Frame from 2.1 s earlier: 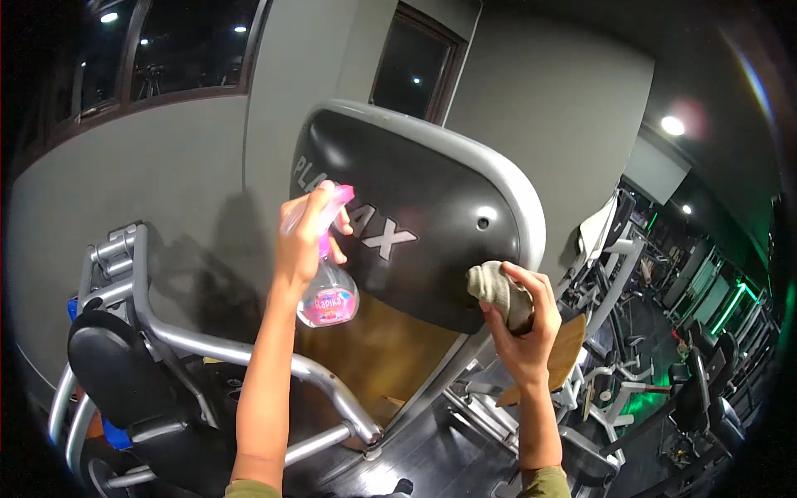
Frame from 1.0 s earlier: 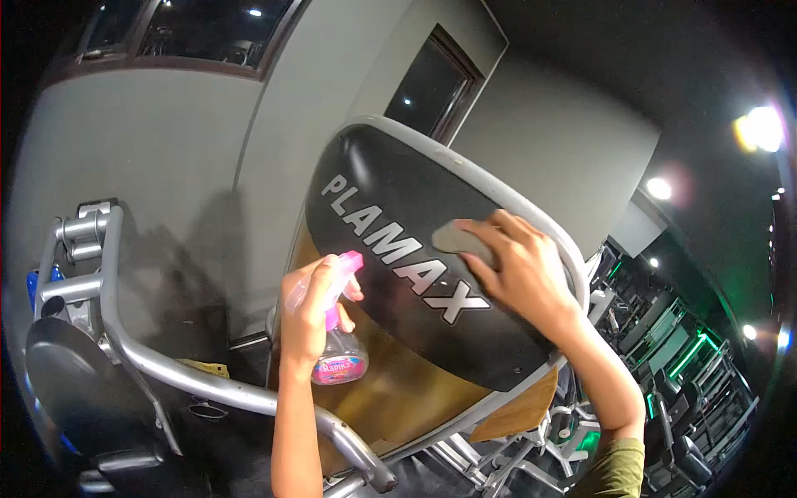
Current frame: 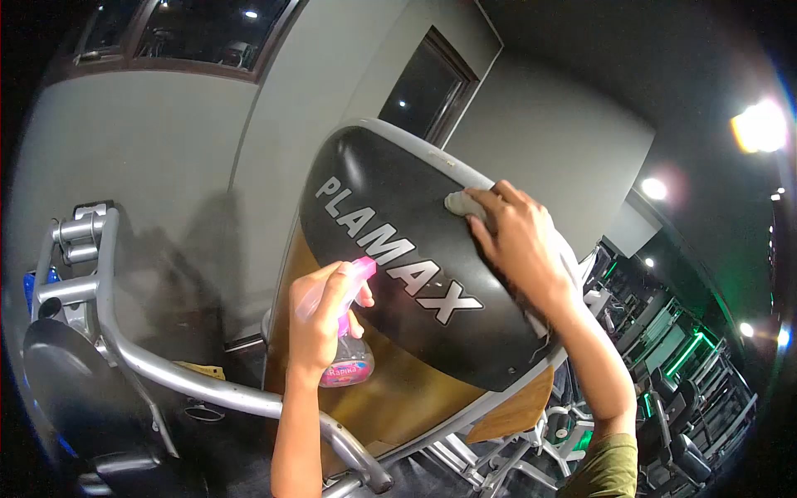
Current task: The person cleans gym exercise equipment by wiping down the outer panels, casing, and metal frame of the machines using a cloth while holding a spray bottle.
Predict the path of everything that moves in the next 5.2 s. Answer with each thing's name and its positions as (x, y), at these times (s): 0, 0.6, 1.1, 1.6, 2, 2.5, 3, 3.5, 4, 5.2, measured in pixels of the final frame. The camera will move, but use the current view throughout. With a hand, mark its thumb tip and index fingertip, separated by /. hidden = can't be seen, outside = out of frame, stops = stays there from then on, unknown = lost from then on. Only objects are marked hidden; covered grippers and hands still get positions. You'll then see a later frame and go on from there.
clear spray bottle with pink nozzle: (345, 339) (383, 349) (402, 360) (412, 363) (408, 363) (392, 358) (334, 349) (306, 341) (284, 337) (287, 345)
grey-beige cleaning cloth: (468, 207) (504, 245) (552, 274) (575, 311) (500, 379) (466, 367) (425, 347) (388, 324) (350, 304) (374, 340)
left hand: (345, 262)/(370, 286) (401, 281)/(412, 308) (424, 291)/(433, 317) (437, 299)/(442, 323) (434, 298)/(439, 323) (412, 291)/(424, 315) (343, 268)/(362, 303) (307, 262)/(335, 296) (288, 255)/(320, 285) (298, 259)/(323, 295)
right hand: (480, 219)/(475, 191) (516, 264)/(513, 230) (555, 296)/(560, 257) (574, 327)/(585, 297) (516, 382)/(508, 369) (492, 373)/(479, 355) (457, 350)/(442, 324) (416, 327)/(396, 302) (375, 304)/(356, 286) (398, 348)/(369, 325)

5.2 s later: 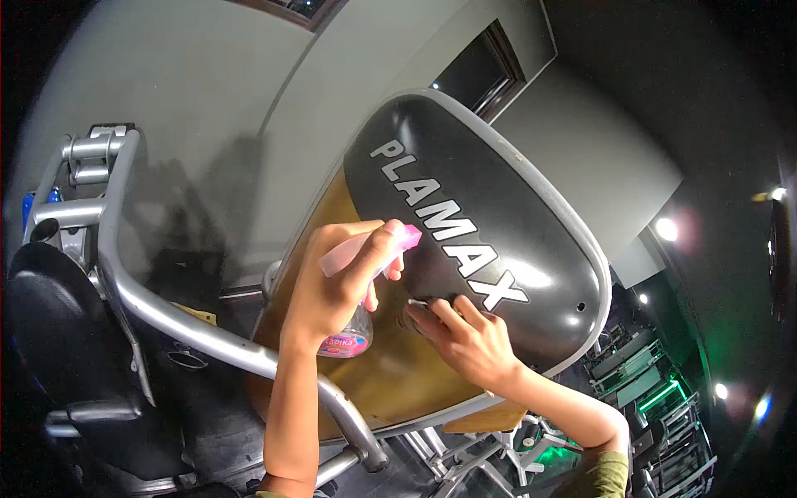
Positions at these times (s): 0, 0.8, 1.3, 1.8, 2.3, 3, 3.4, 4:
clear spray bottle with pink nozzle: (352, 311) (389, 331) (409, 342) (429, 370) (453, 388) (454, 430) (432, 448) (390, 464)
grey-beige cleaning cloth: (417, 316) (480, 319) (506, 355) (499, 383) (494, 393) (447, 415) (473, 435) (420, 405)
right hand: (438, 328)/(417, 300) (494, 340)/(486, 308) (522, 369)/(521, 345) (510, 383)/(507, 377) (501, 396)/(504, 386) (449, 423)/(458, 407) (471, 436)/(486, 421) (420, 413)/(435, 401)

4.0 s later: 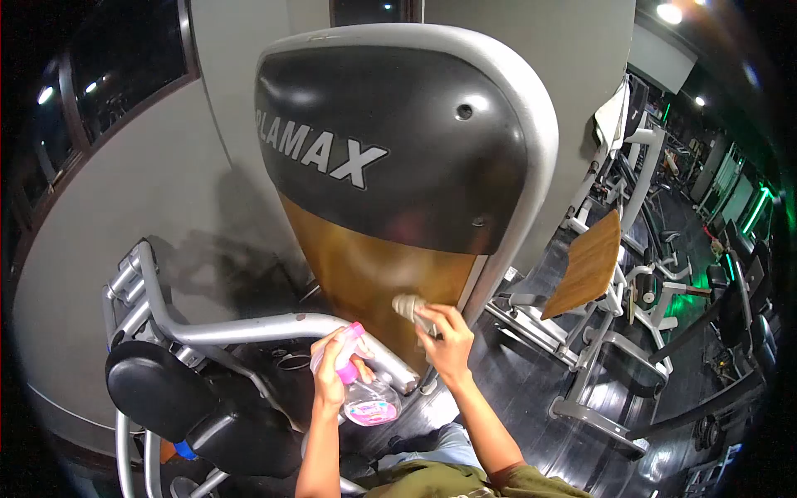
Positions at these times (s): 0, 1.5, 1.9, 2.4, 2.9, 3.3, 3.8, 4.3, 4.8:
clear spray bottle with pink nozzle: (364, 386) (370, 388) (381, 389) (391, 390) (395, 391) (395, 391) (403, 396) (492, 405) (598, 391)
grey-beige cleaning cloth: (413, 312) (442, 306) (431, 341) (431, 350) (425, 332) (423, 359) (492, 358) (553, 373) (627, 389)
left hand: (335, 332)/(361, 342) (363, 343)/(379, 353) (379, 348)/(389, 356) (394, 354)/(401, 359) (402, 357)/(407, 364) (401, 356)/(406, 365) (414, 369)/(418, 371) (509, 372)/(504, 377) (612, 373)/(609, 367)
right hand: (422, 320)/(425, 303) (447, 314)/(456, 304) (433, 349)/(441, 342) (429, 356)/(439, 349) (424, 341)/(435, 334) (425, 365)/(430, 358) (491, 358)/(501, 349) (569, 363)/(570, 354) (644, 376)/(638, 368)

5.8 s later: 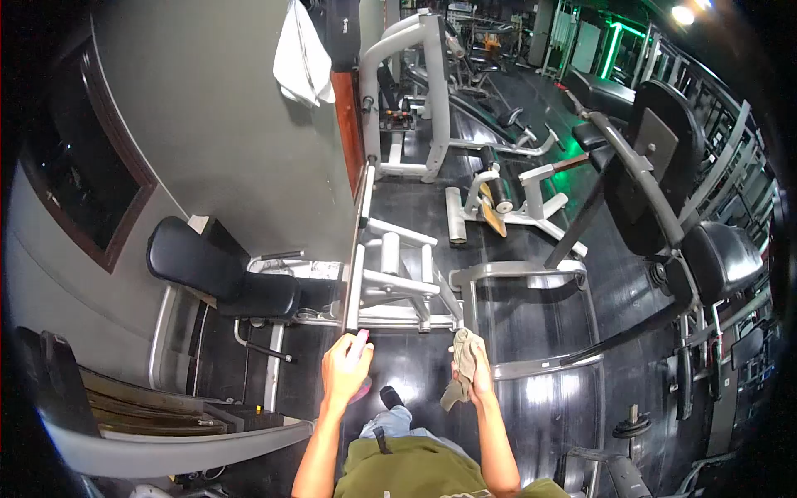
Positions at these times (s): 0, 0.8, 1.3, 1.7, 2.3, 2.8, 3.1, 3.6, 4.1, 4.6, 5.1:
clear spray bottle with pink nozzle: (360, 373) (353, 315) (357, 354) (352, 358) (357, 361) (359, 363) (360, 363) (359, 367) (358, 372) (342, 398) (337, 430)
grey-beige cleaning cloth: (461, 365) (419, 293) (366, 291) (372, 255) (371, 258) (367, 277) (367, 307) (369, 301) (381, 318) (364, 362) (356, 343)
left hand: (369, 343)/(362, 344) (362, 304)/(351, 314) (343, 332)/(344, 334) (333, 338)/(335, 336) (331, 336)/(337, 336) (330, 342)/(337, 340) (329, 340)/(336, 339) (332, 345)/(337, 343) (334, 346)/(340, 345) (322, 369)/(330, 376) (323, 405)/(330, 408)
right hand: (473, 339)/(462, 333) (410, 273)/(409, 272) (360, 294)/(359, 282) (367, 256)/(365, 247) (366, 267)/(365, 258) (364, 272)/(369, 267) (362, 287)/(364, 288) (365, 278)/(369, 276) (377, 297)/(375, 301) (359, 339)/(361, 342) (352, 349)/(356, 337)

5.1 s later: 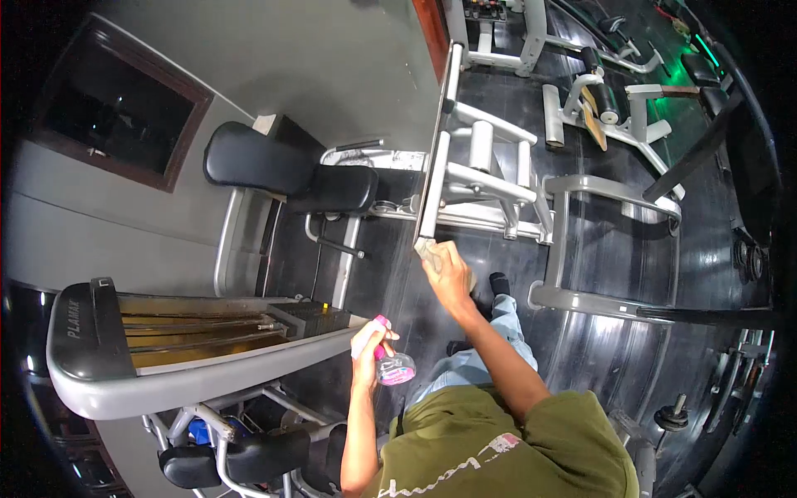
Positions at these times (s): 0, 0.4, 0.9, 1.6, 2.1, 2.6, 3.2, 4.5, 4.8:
clear spray bottle with pink nozzle: (391, 357) (389, 377) (408, 359) (425, 302) (436, 247) (454, 207) (455, 142) (462, 115) (468, 122)
grey-beige cleaning cloth: (430, 253) (431, 253) (455, 249) (431, 227) (439, 148) (447, 125) (454, 93) (457, 65) (455, 63)
left hand: (380, 326)/(388, 330) (374, 345)/(383, 351) (394, 327)/(402, 330) (400, 268)/(412, 273) (406, 210)/(416, 219) (432, 173)/(441, 189) (442, 112)/(451, 128) (445, 100)/(445, 113) (453, 100)/(455, 107)
right hand: (424, 259)/(431, 245) (428, 260)/(432, 247) (451, 254)/(454, 239) (430, 206)/(437, 203) (439, 132)/(444, 136) (444, 103)/(451, 108) (453, 77)/(459, 83) (454, 48)/(458, 55) (454, 53)/(460, 55)

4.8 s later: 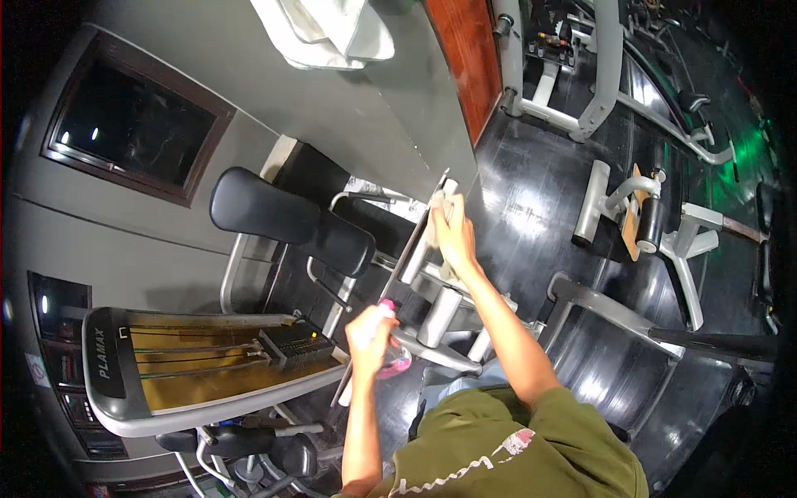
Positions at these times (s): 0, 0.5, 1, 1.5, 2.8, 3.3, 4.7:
clear spray bottle with pink nozzle: (392, 349) (408, 324) (398, 340) (401, 320) (417, 294) (419, 292) (384, 360)
grey-beige cleaning cloth: (437, 217) (471, 281) (415, 283) (422, 264) (474, 195) (452, 225) (433, 256)
left hand: (389, 313)/(393, 315) (418, 298)/(411, 312) (392, 304)/(396, 306) (400, 288)/(409, 282) (423, 268)/(421, 271) (422, 269)/(421, 269) (343, 326)/(365, 319)
right hand: (439, 203)/(451, 198) (468, 273)/(474, 258) (421, 286)/(415, 266) (432, 267)/(425, 251) (463, 177)/(459, 176) (455, 210)/(458, 200) (436, 243)/(441, 241)

